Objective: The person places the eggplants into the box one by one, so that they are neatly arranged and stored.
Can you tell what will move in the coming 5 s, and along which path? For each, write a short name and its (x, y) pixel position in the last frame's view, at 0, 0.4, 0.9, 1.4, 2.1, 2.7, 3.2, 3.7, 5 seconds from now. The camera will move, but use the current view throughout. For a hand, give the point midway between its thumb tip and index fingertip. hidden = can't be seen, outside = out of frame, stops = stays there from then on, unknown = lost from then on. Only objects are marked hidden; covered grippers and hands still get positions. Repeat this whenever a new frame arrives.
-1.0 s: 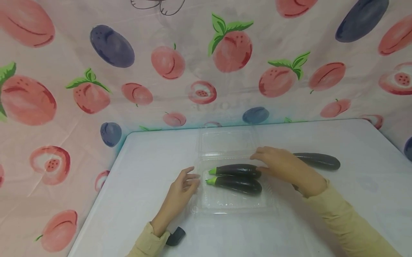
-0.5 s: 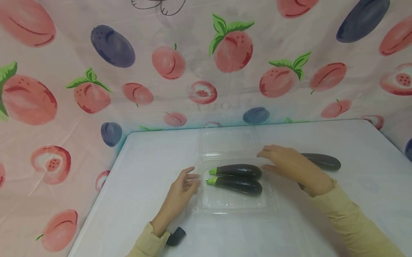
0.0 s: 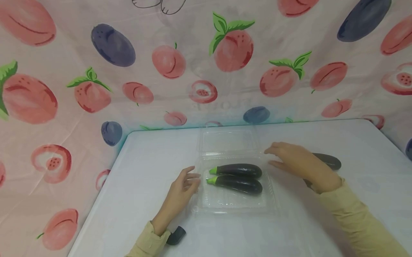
dark purple eggplant with green stem: (319, 159) (319, 159) (319, 159) (319, 159) (311, 159) (310, 159) (308, 159) (304, 158) (291, 156)
right hand: (268, 159) (274, 159) (280, 159) (286, 158) (293, 157) (296, 159) (295, 158) (290, 158) (277, 156)

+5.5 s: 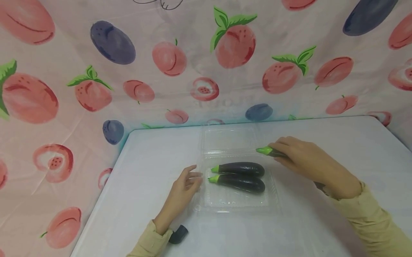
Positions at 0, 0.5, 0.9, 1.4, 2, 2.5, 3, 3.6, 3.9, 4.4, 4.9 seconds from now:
dark purple eggplant with green stem: (288, 154) (277, 155) (268, 156) (259, 161) (250, 167) (244, 173) (240, 178) (237, 184) (237, 188) (237, 192) (237, 194)
right hand: (273, 154) (262, 155) (256, 158) (247, 163) (238, 168) (232, 172) (227, 178) (224, 184) (225, 188) (223, 191) (222, 191)

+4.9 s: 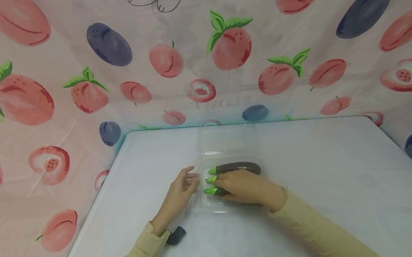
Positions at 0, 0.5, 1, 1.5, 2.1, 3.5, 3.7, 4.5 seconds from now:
left hand: (199, 173) (199, 173) (199, 172) (198, 172) (198, 172) (193, 155) (193, 153) (194, 147)
right hand: (219, 191) (220, 195) (221, 196) (224, 190) (235, 178) (254, 153) (255, 150) (256, 139)

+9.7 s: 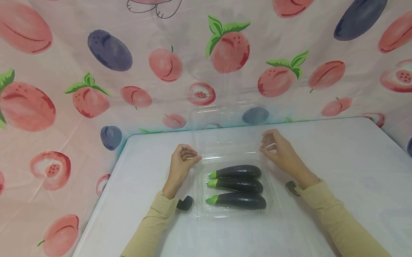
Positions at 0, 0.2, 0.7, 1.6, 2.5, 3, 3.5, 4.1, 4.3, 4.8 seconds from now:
clear plastic clamshell box: (233, 172) (233, 173) (232, 174) (233, 177) (234, 182) (234, 183) stops
left hand: (198, 153) (198, 154) (195, 151) (195, 158) (193, 161) (195, 164) (195, 166) stops
right hand: (263, 143) (263, 144) (263, 146) (263, 150) (265, 156) (267, 157) (266, 158) (266, 163) (267, 164) (267, 168)

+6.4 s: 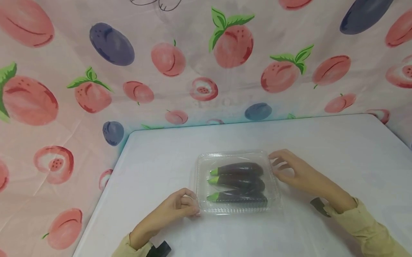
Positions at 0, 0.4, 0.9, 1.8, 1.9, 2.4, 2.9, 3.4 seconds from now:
right hand: (271, 166) (276, 166) (281, 173) (279, 186) stops

